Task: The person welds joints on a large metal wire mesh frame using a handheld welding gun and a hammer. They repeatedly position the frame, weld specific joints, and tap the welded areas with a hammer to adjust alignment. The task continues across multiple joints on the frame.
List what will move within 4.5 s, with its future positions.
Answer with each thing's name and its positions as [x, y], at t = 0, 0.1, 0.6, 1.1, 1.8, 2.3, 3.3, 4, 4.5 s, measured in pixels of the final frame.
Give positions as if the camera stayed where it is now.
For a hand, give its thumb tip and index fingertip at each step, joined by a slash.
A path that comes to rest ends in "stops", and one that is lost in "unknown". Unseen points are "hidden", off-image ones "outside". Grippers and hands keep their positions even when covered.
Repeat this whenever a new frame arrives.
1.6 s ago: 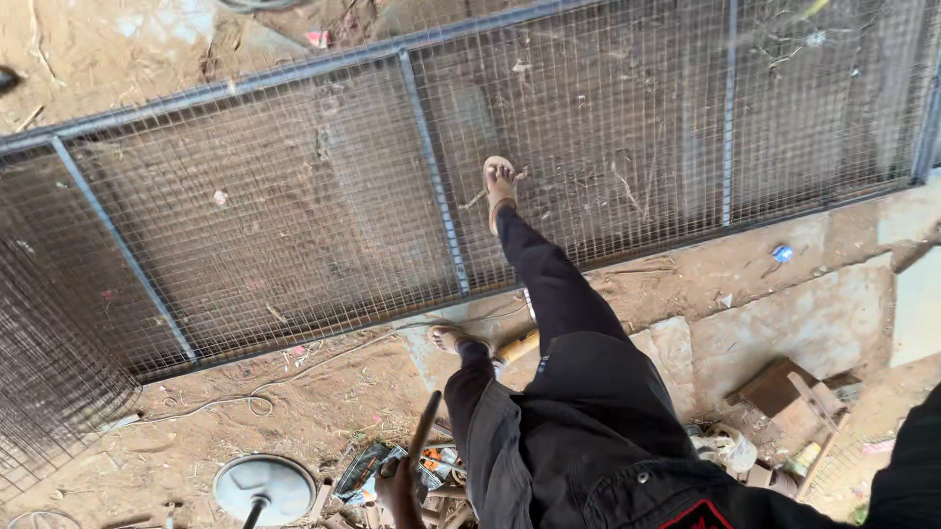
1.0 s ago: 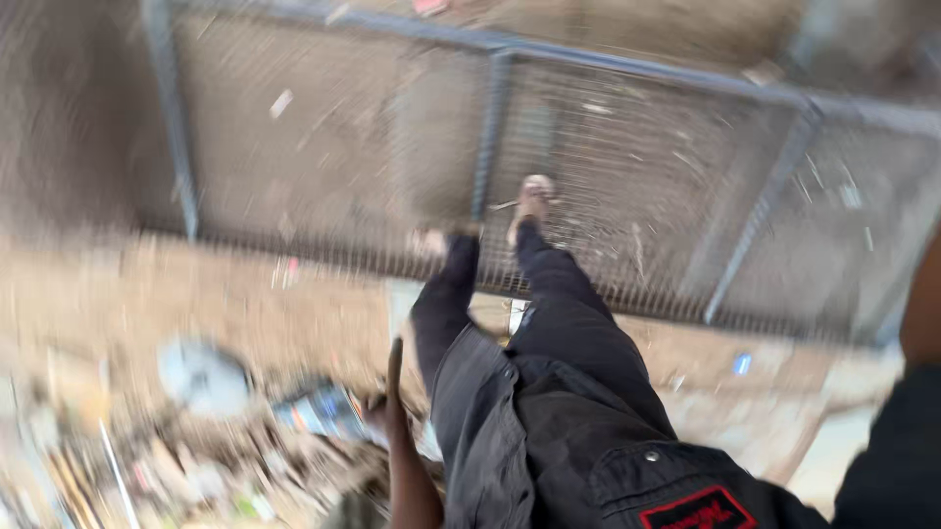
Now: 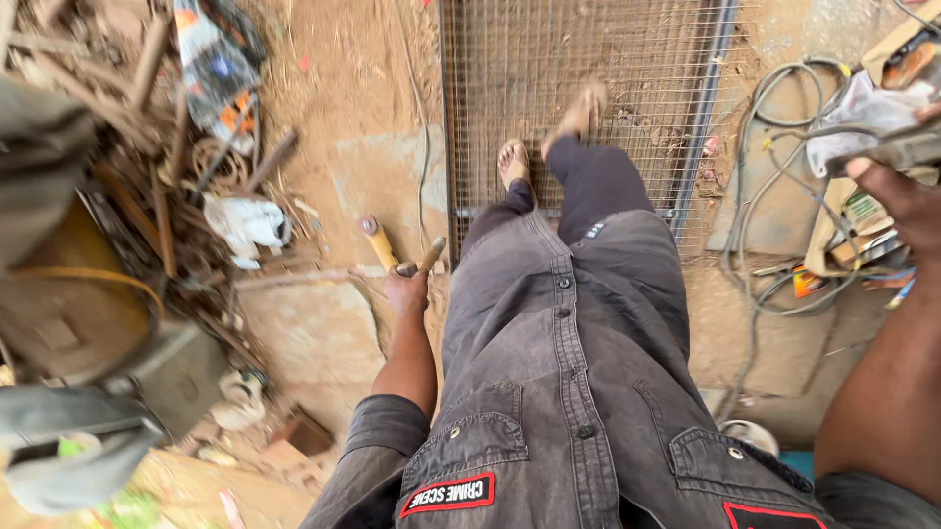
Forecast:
hammer with wooden handle: [423, 260] [437, 257] [508, 187] [613, 128] [627, 124] [668, 101] [630, 53] [674, 4] [708, 8]
welding electrode holder with cable: [882, 148] [902, 106] [800, 79] [735, 106] [717, 96] [714, 99] [731, 53] [619, 230] [577, 204]
left hand: [423, 266]/[400, 265] [437, 265]/[410, 268] [510, 209]/[482, 205] [625, 132]/[600, 134] [638, 131]/[617, 131] [675, 106]/[658, 108] [651, 85]/[629, 61] [665, 21]/[668, 2] [708, 10]/outside
right hand: [857, 173]/[897, 137] [842, 134]/[897, 100] [754, 126]/[786, 71] [728, 140]/[742, 98] [704, 115]/[713, 82] [697, 111]/[710, 84] [707, 87]/[730, 51] [630, 229]/[625, 241] [574, 186]/[573, 199]

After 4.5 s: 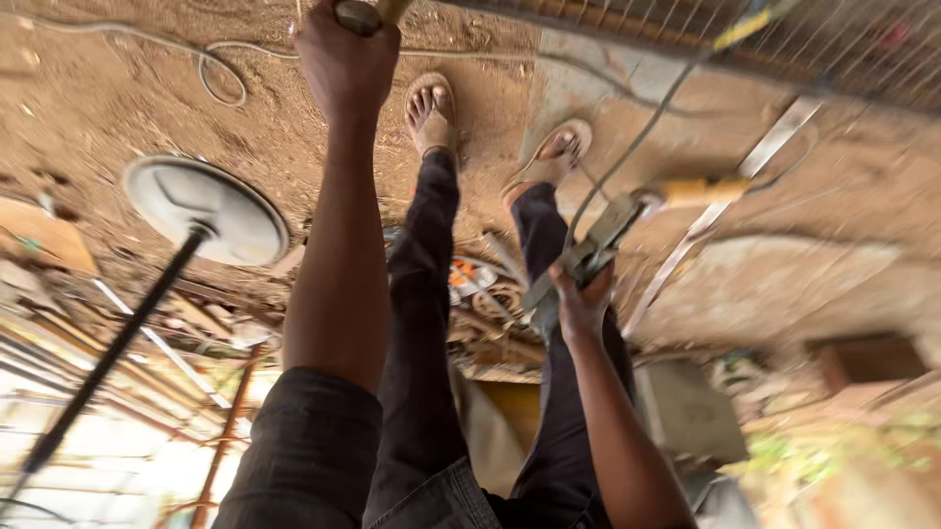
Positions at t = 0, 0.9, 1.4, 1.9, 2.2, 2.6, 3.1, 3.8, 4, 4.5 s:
hammer with wooden handle: [370, 12] [412, 60] [410, 66] [418, 60] stops
welding electrode holder with cable: [591, 253] [486, 99] [489, 89] [506, 110] [501, 91] stops
left hand: [374, 13]/[350, 11] [408, 67]/[404, 53] [405, 71]/[401, 39] [417, 59]/[403, 61] [419, 51]/[404, 54] [411, 46]/[398, 50] [411, 49]/[399, 55] [416, 44]/[403, 56] [411, 57]/[406, 70] [411, 47]/[404, 64]
right hand: [553, 266]/[589, 240] [459, 120]/[487, 100] [462, 99]/[487, 85] [490, 89]/[498, 90] [477, 95]/[498, 77] stops

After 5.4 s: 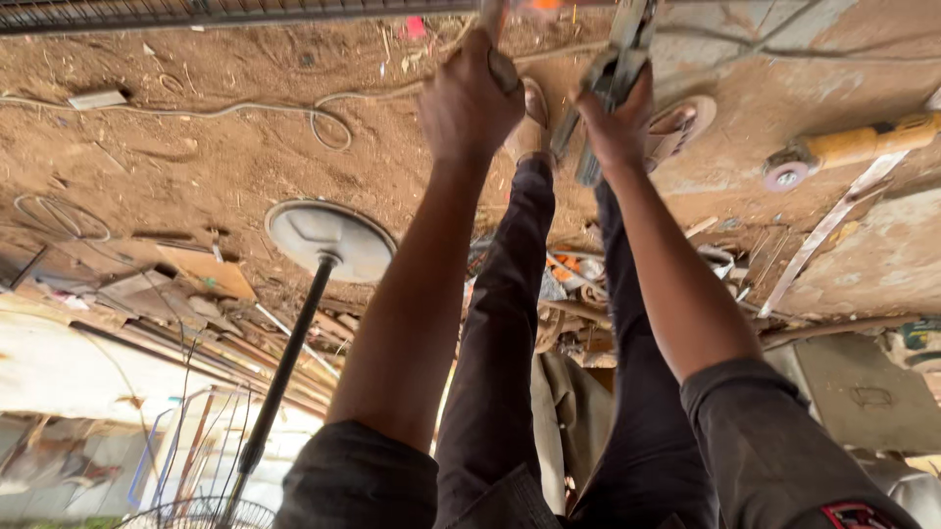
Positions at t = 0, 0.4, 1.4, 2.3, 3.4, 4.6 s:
hammer with wooden handle: [493, 32] [486, 24] [386, 45] [350, 57] [365, 55] [374, 53]
welding electrode holder with cable: [613, 76] [606, 86] [565, 90] [546, 82] [508, 47] [505, 44]
left hand: [490, 53]/[488, 47] [490, 71]/[480, 50] [394, 55]/[374, 40] [364, 56]/[345, 58] [382, 60]/[348, 42] [384, 53]/[355, 51]
right hand: [578, 90]/[612, 60] [563, 102]/[599, 71] [528, 106]/[563, 73] [509, 100]/[540, 67] [480, 65]/[504, 39] [483, 65]/[501, 39]

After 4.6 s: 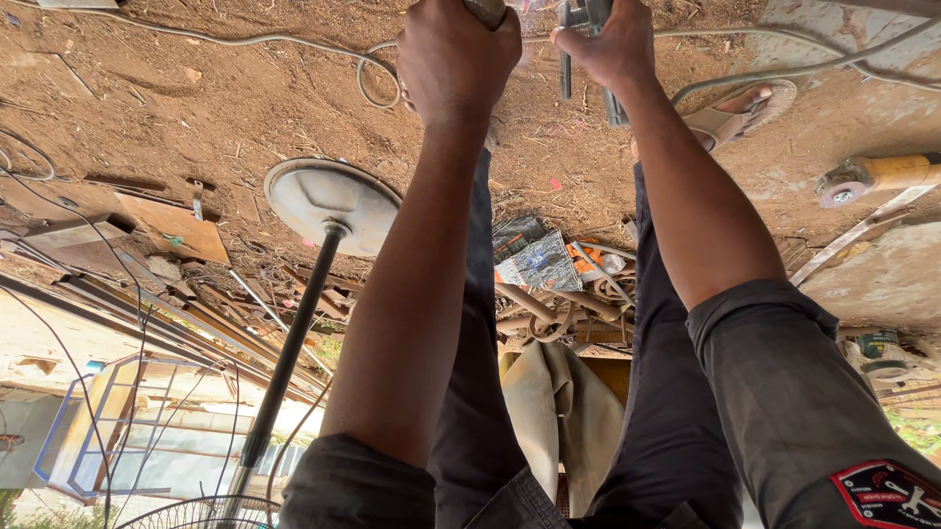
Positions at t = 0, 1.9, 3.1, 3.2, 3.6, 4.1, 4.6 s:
hammer with wooden handle: [485, 9] [279, 24] hidden hidden outside hidden hidden
welding electrode holder with cable: [591, 18] [463, 135] [334, 12] [325, 3] outside stops
left hand: [497, 10]/[462, 3] [301, 33]/[269, 11] unknown
right hand: [562, 39]/[586, 11] [441, 142]/[460, 120] [308, 33]/[334, 5] [299, 22]/outside [310, 10]/outside [310, 6]/outside outside

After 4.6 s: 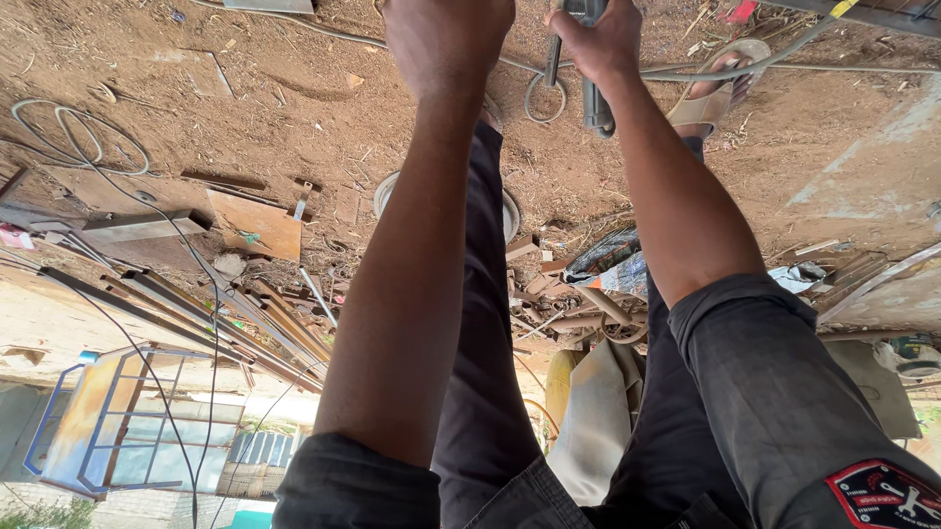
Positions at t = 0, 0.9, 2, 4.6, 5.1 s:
welding electrode holder with cable: [582, 15] [586, 14] [589, 19] outside outside
right hand: [551, 20]/[579, 9] [555, 16]/[573, 19] [547, 2]/[569, 9] outside outside

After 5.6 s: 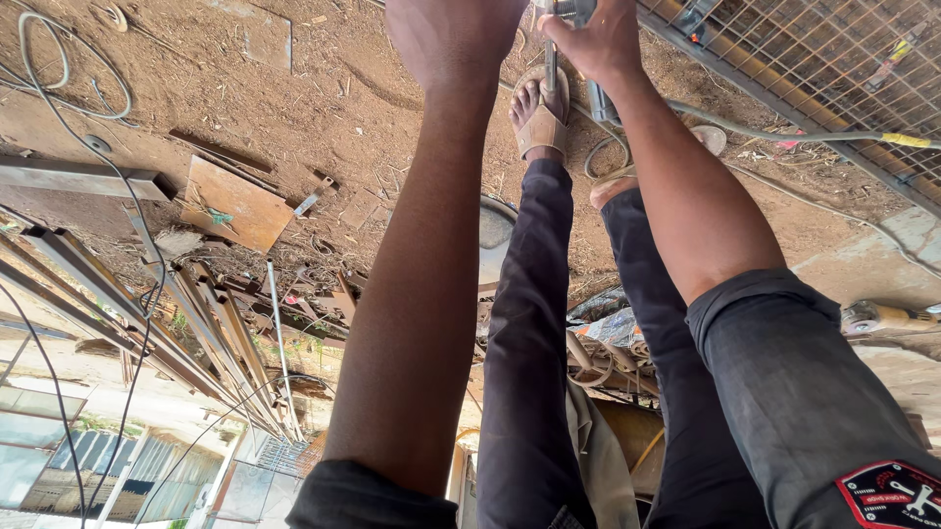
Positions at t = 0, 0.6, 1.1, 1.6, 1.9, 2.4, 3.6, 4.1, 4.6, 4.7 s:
welding electrode holder with cable: [575, 18] [578, 12] [578, 14] [628, 48] [635, 115] [571, 62] outside outside outside outside
left hand: outside outside outside outside outside [382, 0]/outside unknown
right hand: [549, 26]/outside [550, 21]/outside [554, 26]/outside [584, 63]/[619, 37] [590, 128]/[626, 101] [525, 124]/[567, 50] outside outside outside outside

